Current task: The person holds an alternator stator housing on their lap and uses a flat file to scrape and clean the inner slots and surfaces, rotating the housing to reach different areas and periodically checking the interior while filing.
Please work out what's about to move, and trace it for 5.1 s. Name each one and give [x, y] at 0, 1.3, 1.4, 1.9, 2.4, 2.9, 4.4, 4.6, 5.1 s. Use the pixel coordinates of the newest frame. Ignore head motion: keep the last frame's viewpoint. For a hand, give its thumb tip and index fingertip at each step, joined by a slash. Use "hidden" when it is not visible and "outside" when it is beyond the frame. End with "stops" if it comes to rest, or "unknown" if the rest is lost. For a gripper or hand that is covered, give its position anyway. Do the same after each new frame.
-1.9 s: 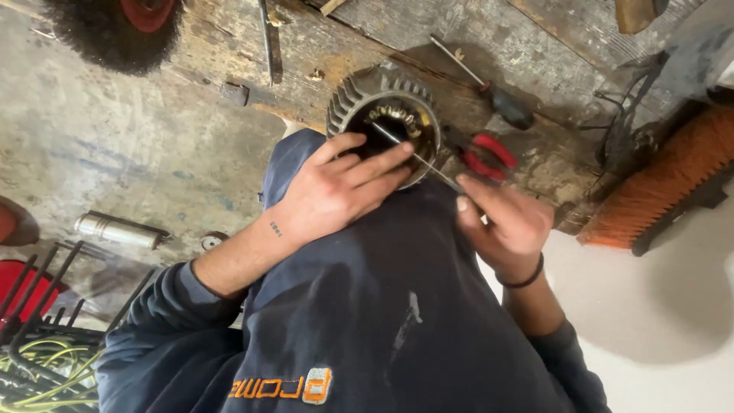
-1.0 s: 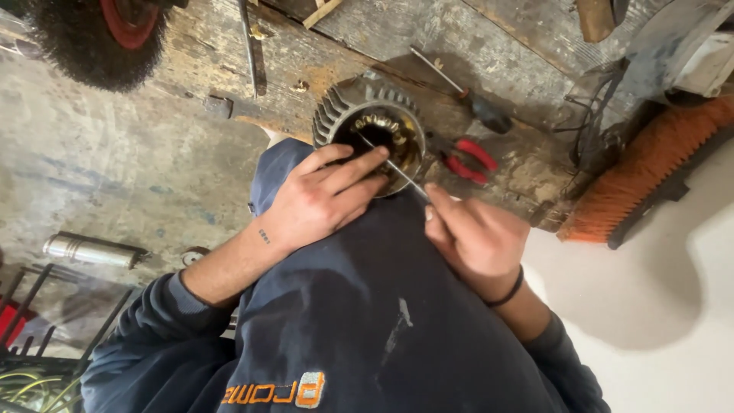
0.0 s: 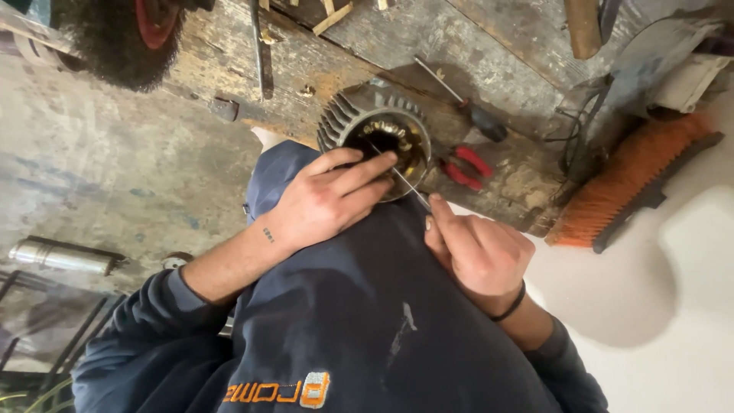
finned metal stator housing: [375, 142] [377, 142] [378, 140] [389, 140] [387, 141] [388, 144] [387, 140] [389, 146] [391, 156]
black-handled flat blade tool: [424, 202] [420, 187] [430, 198] [435, 201] [435, 197] [438, 190] [443, 193] [452, 201] [442, 207]
left hand: [369, 202]/[385, 181] [363, 207]/[385, 188] [362, 208]/[383, 190] [371, 202]/[387, 182] [376, 206]/[383, 183] [377, 203]/[382, 185] [372, 200]/[382, 185] [374, 203]/[380, 189] [362, 156]/[362, 143]
right hand: [432, 215]/[432, 196] [419, 194]/[418, 173] [435, 210]/[442, 194] [441, 218]/[447, 200] [439, 214]/[447, 196] [442, 205]/[449, 186] [449, 218]/[463, 201] [458, 219]/[469, 207] [450, 219]/[458, 207]

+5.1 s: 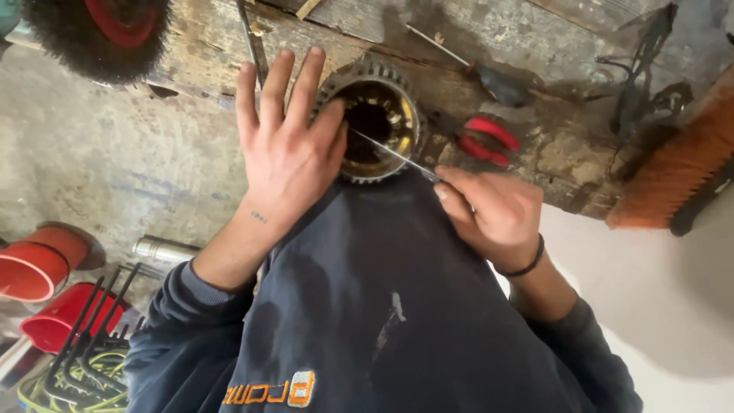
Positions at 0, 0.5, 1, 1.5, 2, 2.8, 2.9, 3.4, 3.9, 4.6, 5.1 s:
finned metal stator housing: [367, 122] [353, 127] [352, 132] [348, 131] [349, 123] [335, 113] [335, 113] [340, 119] [336, 111] [327, 110] [322, 117]
black-handled flat blade tool: [424, 172] [443, 164] [442, 161] [446, 151] [445, 143] [446, 135] [446, 136] [441, 139] [437, 137] [439, 131] [501, 70]
left hand: [335, 126]/[331, 111] [315, 123]/[315, 114] [323, 130]/[326, 117] [320, 131]/[320, 122] [331, 136]/[330, 125] [230, 127]/[220, 121] [241, 118]/[237, 113] [317, 126]/[316, 128] [325, 115]/[322, 117] [324, 121]/[324, 123] [320, 136]/[315, 135]
right hand: [437, 185]/[441, 171] [458, 173]/[462, 162] [462, 170]/[465, 156] [467, 161]/[470, 145] [466, 153]/[470, 136] [465, 146]/[468, 130] [465, 148]/[470, 130] [460, 151]/[462, 134] [456, 150]/[460, 130] [467, 144]/[469, 126] [540, 84]/[541, 63]

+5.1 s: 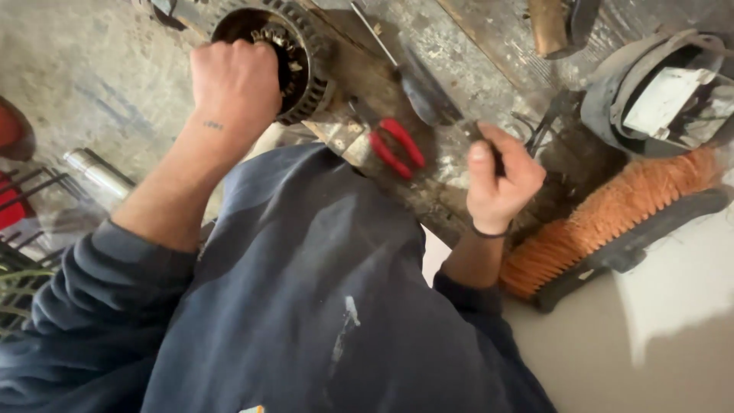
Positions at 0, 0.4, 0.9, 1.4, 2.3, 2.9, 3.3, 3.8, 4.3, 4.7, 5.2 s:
finned metal stator housing: [273, 62] [281, 78] [281, 78] [281, 78] [249, 92] [170, 84] [170, 84] [228, 94] [241, 94] [245, 99] [245, 99]
black-handled flat blade tool: [454, 112] [434, 111] [412, 143] [332, 158] [332, 156] [332, 160] [321, 166] [327, 165] [326, 162] [327, 165] [294, 171]
left hand: [263, 81]/[259, 77] [225, 60]/[226, 47] outside [222, 77]/[223, 59] [233, 69]/[237, 57] outside [205, 22]/outside [233, 75]/[238, 63] [226, 81]/[231, 65] outside outside
right hand: [477, 142]/[487, 125] [459, 135]/[464, 118] [429, 168]/[440, 151] [337, 196]/[351, 177] [337, 186]/[350, 168] [341, 192]/[353, 175] [330, 193]/[339, 173] [334, 193]/[344, 174] [333, 192]/[345, 173] [335, 193]/[347, 176] [299, 202]/[310, 180]

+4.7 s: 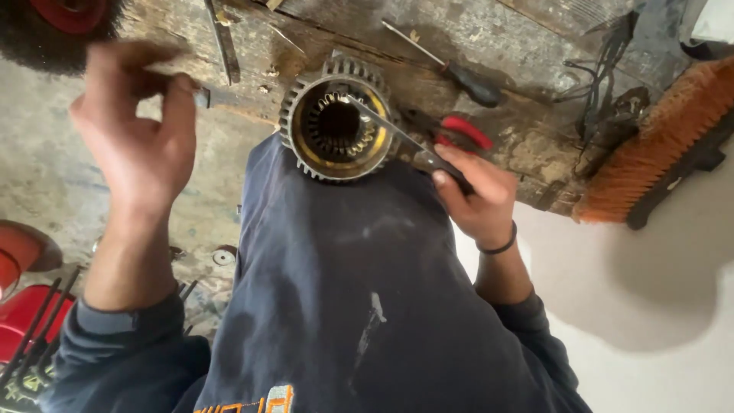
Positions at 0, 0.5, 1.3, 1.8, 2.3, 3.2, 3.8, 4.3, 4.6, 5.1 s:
finned metal stator housing: [337, 120] [337, 120] [330, 118] [323, 124] [329, 122] [333, 120] [336, 118] [308, 108] [306, 102] [306, 116]
black-handled flat blade tool: [420, 149] [398, 167] [386, 168] [383, 171] [383, 170] [382, 160] [346, 155] [315, 131] [328, 148] [347, 174]
left hand: [183, 83]/[180, 52] [231, 24]/[214, 25] [297, 130]/[306, 102] [290, 135]/[304, 102] [295, 124]/[308, 97] [298, 123]/[311, 92] [297, 121]/[311, 90] [267, 113]/[286, 75] [255, 107]/[284, 64] [253, 111]/[287, 78]
right hand: [437, 171]/[444, 149] [414, 192]/[416, 167] [400, 193]/[404, 167] [398, 194]/[398, 168] [398, 192]/[400, 166] [398, 181]/[395, 156] [352, 189]/[349, 148] [325, 155]/[321, 128] [303, 133]/[304, 110] [356, 194]/[352, 172]

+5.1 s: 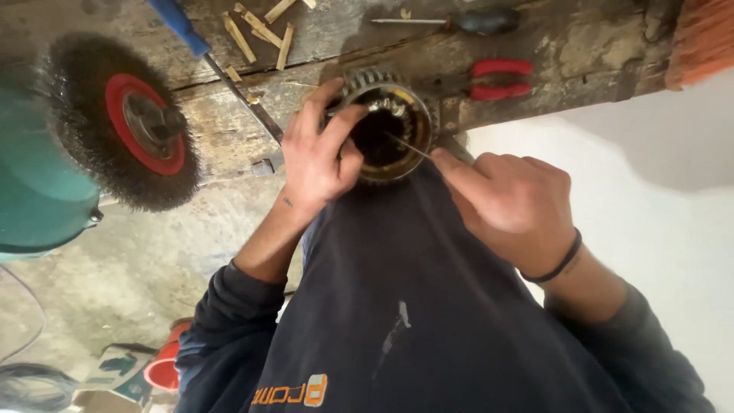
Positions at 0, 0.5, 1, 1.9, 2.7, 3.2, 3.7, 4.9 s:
finned metal stator housing: [384, 126] [385, 123] [383, 126] [363, 119] [359, 127] [377, 141] [394, 137] [411, 140]
black-handled flat blade tool: [431, 158] [430, 155] [400, 148] hidden [413, 148] [442, 158] [454, 167] [433, 166]
left hand: [346, 145]/[358, 106] [345, 141]/[358, 108] [347, 136]/[356, 110] [337, 133]/[325, 77] [319, 117]/[333, 76] [350, 136]/[356, 94] [373, 138]/[365, 101] [390, 146]/[384, 108]
right hand: [448, 172]/[434, 155] [455, 177]/[436, 149] [430, 173]/[410, 143] [359, 157]/[365, 157] [426, 163]/[421, 149] [458, 171]/[450, 156] [480, 184]/[464, 162] [460, 189]/[438, 167]

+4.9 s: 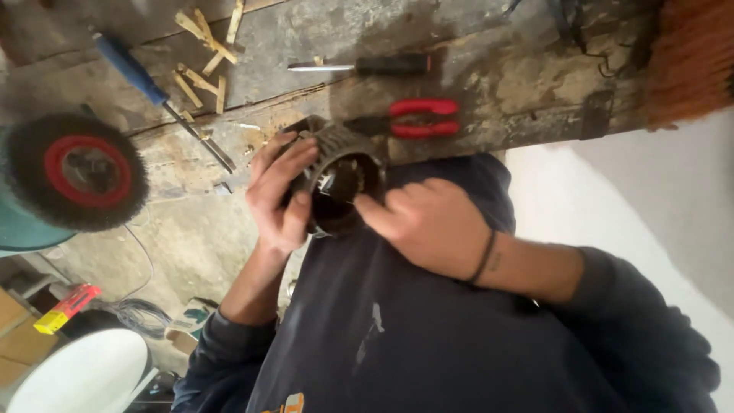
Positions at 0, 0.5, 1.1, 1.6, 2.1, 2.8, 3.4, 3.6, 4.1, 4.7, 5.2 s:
finned metal stator housing: [335, 179] [329, 180] [334, 180] [335, 177] [335, 181] [345, 186] [337, 187] [339, 190] [340, 189] [343, 190] [349, 188]
black-handled flat blade tool: [357, 202] [376, 209] [357, 204] [393, 216] [385, 218] [386, 220] [397, 234] [397, 237] [398, 244] [380, 240] [371, 219]
left hand: [307, 192]/[310, 151] [288, 193]/[296, 153] [302, 196]/[299, 154] [303, 192]/[297, 151] [295, 204]/[291, 161] [317, 214]/[312, 174] [294, 210]/[290, 171] [300, 213]/[296, 173] [308, 212]/[305, 170] [317, 214]/[311, 171] [326, 209]/[319, 170]
right hand: [385, 221]/[363, 202] [418, 225]/[381, 203] [393, 227]/[361, 200] [432, 232]/[397, 210] [421, 234]/[388, 215] [418, 237]/[390, 215] [432, 255]/[427, 231] [427, 259]/[420, 241] [426, 260]/[416, 247] [420, 264]/[390, 238] [396, 249]/[377, 219]

